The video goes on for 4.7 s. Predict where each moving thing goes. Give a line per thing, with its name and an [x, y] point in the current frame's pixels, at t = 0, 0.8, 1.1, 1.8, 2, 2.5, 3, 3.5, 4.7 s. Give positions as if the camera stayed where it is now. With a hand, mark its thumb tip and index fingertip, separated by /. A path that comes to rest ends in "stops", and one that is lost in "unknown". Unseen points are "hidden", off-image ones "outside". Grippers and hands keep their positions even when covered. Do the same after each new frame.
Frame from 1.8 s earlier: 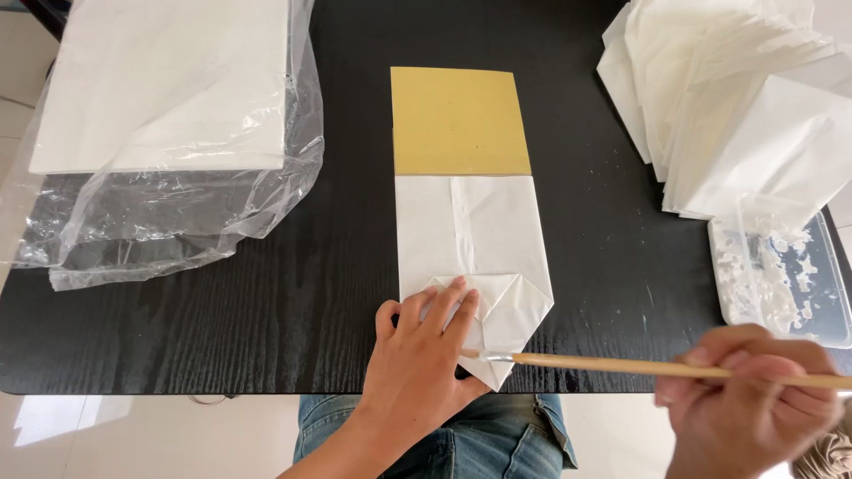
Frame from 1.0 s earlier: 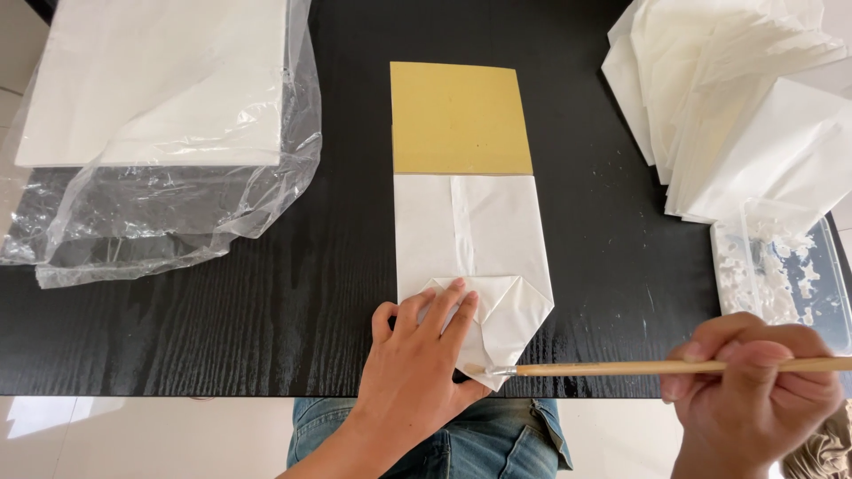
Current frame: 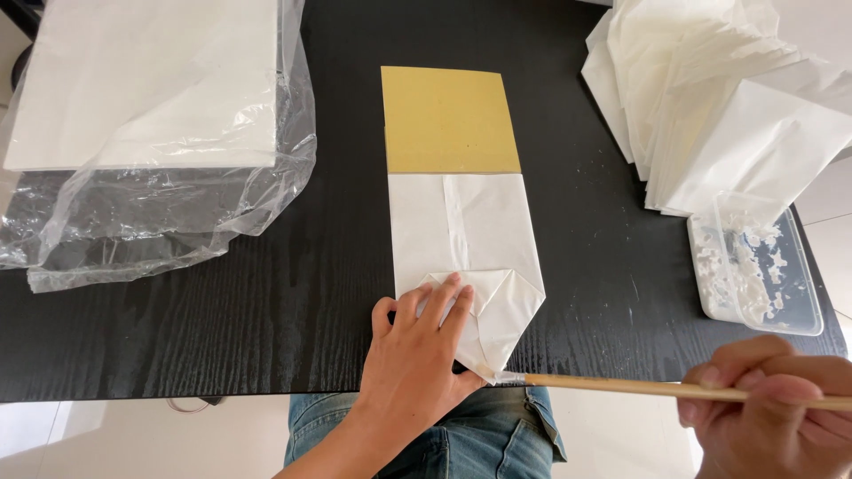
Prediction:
wooden-handled glue brush: [679, 390] [673, 391] [666, 410] [659, 411] [661, 416] [664, 416] [822, 371] [792, 354] [768, 292]
folded white paper bag: [465, 257] [466, 254] [467, 251] [469, 251] [469, 251] [470, 250] [484, 248] [477, 244] [465, 308]
left hand: [484, 369]/[466, 292] [484, 371]/[466, 289] [481, 363]/[467, 289] [488, 364]/[468, 289] [485, 363]/[469, 289] [485, 366]/[468, 290] [492, 342]/[469, 286] [480, 325]/[461, 268] [459, 414]/[467, 349]
right hand: [797, 385]/[739, 396] [820, 392]/[760, 398] [845, 396]/[787, 421] [714, 387]/[786, 399] [726, 392]/[775, 416] [755, 403]/[786, 405] outside [839, 379]/[844, 377] [467, 417]/[475, 363]

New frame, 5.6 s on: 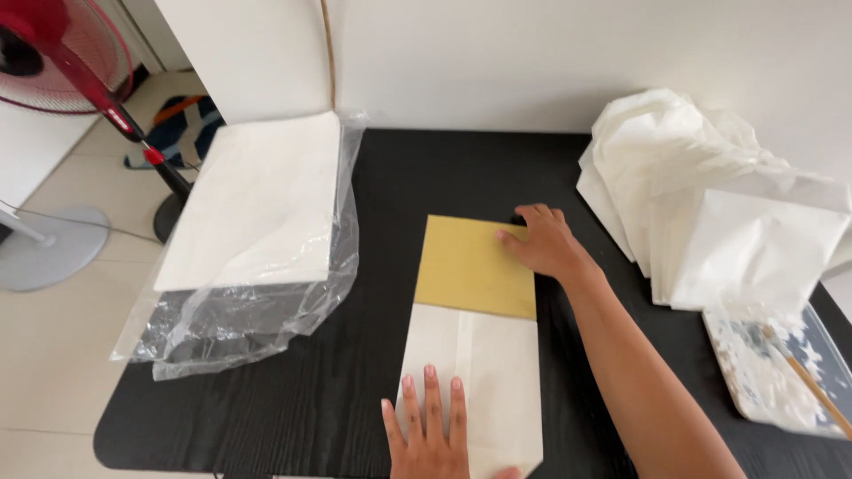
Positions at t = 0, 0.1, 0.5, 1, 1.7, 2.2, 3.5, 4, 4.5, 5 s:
folded white paper bag: [475, 386] [477, 377] [493, 366] [490, 371] [443, 403] [448, 246] [453, 253] [468, 287] [466, 294] [476, 300]
yellow cardboard folding template: [477, 266] [478, 263] [511, 248] [516, 303] [509, 332] [540, 223] [532, 242] [547, 258] [545, 269] [558, 271]
left hand: [524, 464]/[452, 375] [523, 454]/[457, 372] [525, 448]/[469, 350] [463, 269]/[450, 240] [494, 390]/[482, 296] [447, 263]/[396, 233] [457, 270]/[447, 288] [489, 305]/[497, 304] [491, 306]/[501, 293] [498, 310]/[514, 291]
right hand: [502, 229]/[519, 209] [503, 227]/[518, 209] [546, 197]/[550, 203] [553, 272]/[515, 292] [509, 310]/[542, 265] [566, 231]/[629, 210] [592, 209]/[611, 239] [609, 200]/[635, 245] [604, 203]/[638, 245] [640, 197]/[660, 248]

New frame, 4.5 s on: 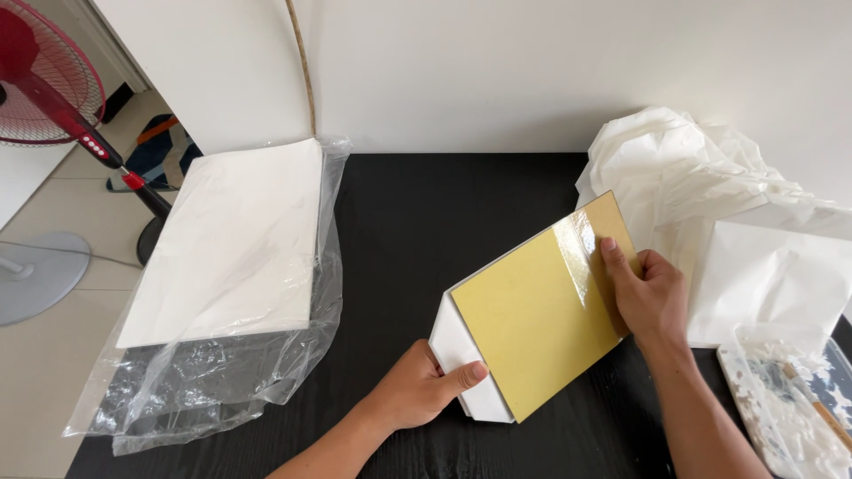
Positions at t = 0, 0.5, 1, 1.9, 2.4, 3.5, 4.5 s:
folded white paper bag: [457, 346] [467, 352] [491, 339] [478, 318] [456, 293] [707, 282] [712, 273]
yellow cardboard folding template: [543, 309] [557, 310] [597, 289] [626, 274] [650, 263] [497, 358] [457, 285]
left hand: [484, 363]/[496, 340] [492, 368]/[510, 337] [486, 357]/[494, 351] [430, 304]/[458, 348] [387, 279]/[381, 328] [743, 177]/[627, 207] [832, 225]/[788, 164]
right hand: [605, 236]/[644, 284] [645, 229]/[668, 287] [702, 220]/[713, 283] [743, 214]/[741, 284] [785, 216]/[766, 281] [544, 278]/[548, 296] [548, 318]/[547, 307]

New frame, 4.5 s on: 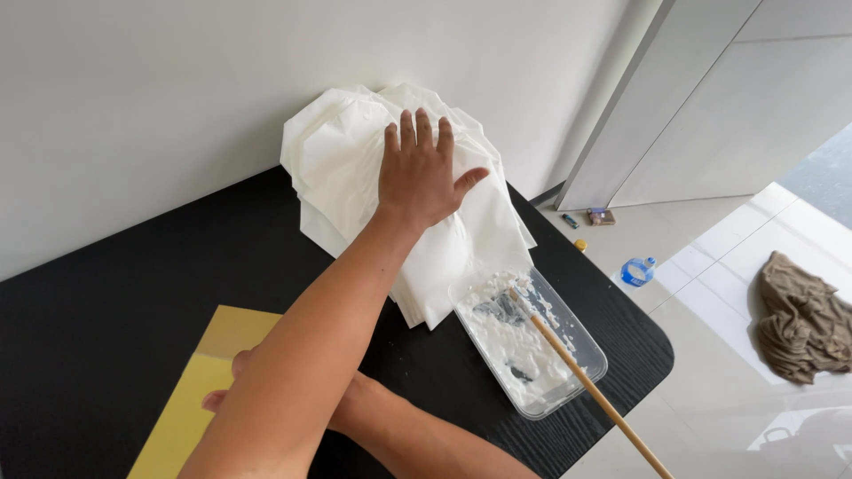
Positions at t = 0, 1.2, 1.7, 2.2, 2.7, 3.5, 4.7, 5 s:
folded white paper bag: [433, 253] [454, 232] [441, 242] stops
yellow cardboard folding template: [193, 399] [204, 390] [181, 407] [237, 432] [260, 424] [240, 446] [208, 468] [198, 444]
left hand: [491, 171]/[445, 124] [462, 163]/[448, 136] [439, 126]/[427, 89] outside outside outside unknown
right hand: [325, 367]/[325, 351] [347, 326]/[377, 315] [287, 331]/[335, 320] [260, 398]/[286, 389] [252, 413]/[291, 383] [212, 444]/[232, 400] outside/[215, 442] outside/[258, 461]

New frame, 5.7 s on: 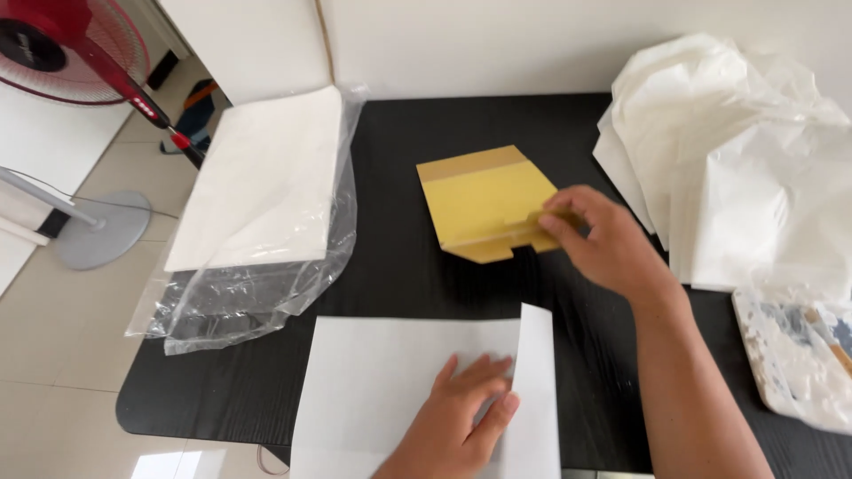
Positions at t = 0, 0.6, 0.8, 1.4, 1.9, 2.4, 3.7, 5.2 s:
yellow cardboard folding template: [490, 204] [495, 218] [489, 225] [484, 230] [481, 234] [475, 238] [482, 242] [476, 237]
flat white paper sheet: [419, 399] [440, 346] [464, 325] [455, 300] stops
left hand: [513, 399]/[517, 387] [432, 320]/[426, 267] [429, 282]/[419, 240] [431, 253]/[417, 220] [436, 261]/[418, 215] [443, 261]/[419, 220] [445, 283]/[426, 225] [431, 263]/[420, 221]
right hand: [548, 219]/[546, 216] [537, 251]/[544, 252] [523, 280]/[531, 275] [523, 293]/[519, 295] [516, 300]/[521, 290] [531, 254]/[538, 222] [520, 273]/[544, 224] [598, 212]/[605, 174]

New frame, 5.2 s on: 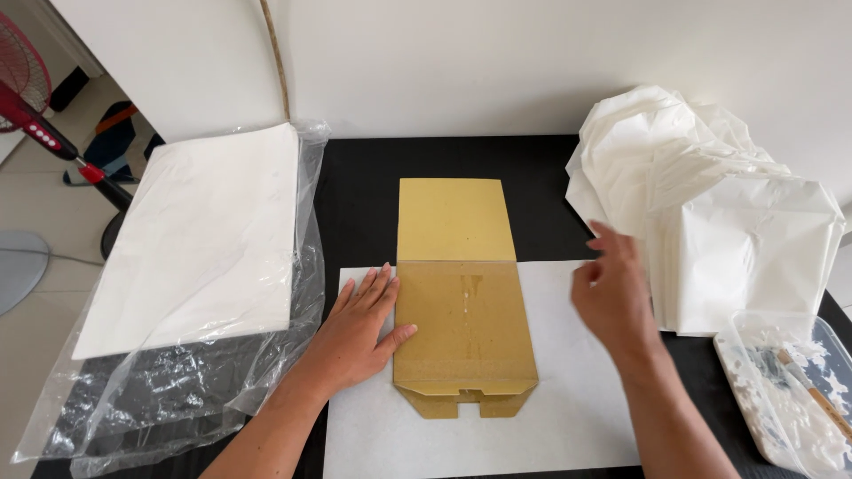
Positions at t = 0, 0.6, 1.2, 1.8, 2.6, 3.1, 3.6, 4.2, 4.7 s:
left hand: [412, 328]/[396, 278] [418, 345]/[394, 277] [420, 347]/[396, 275] [427, 343]/[385, 278] [428, 339]/[377, 269] [425, 337]/[404, 279] [417, 322]/[398, 282] [418, 320]/[404, 282] [419, 320]/[384, 277]
right hand: [587, 268]/[589, 228] [739, 271]/[761, 218] [584, 303]/[588, 265] [519, 333]/[551, 278] [527, 325]/[534, 276] [527, 338]/[538, 279] [544, 337]/[556, 281] [519, 350]/[526, 286] [513, 353]/[533, 281]

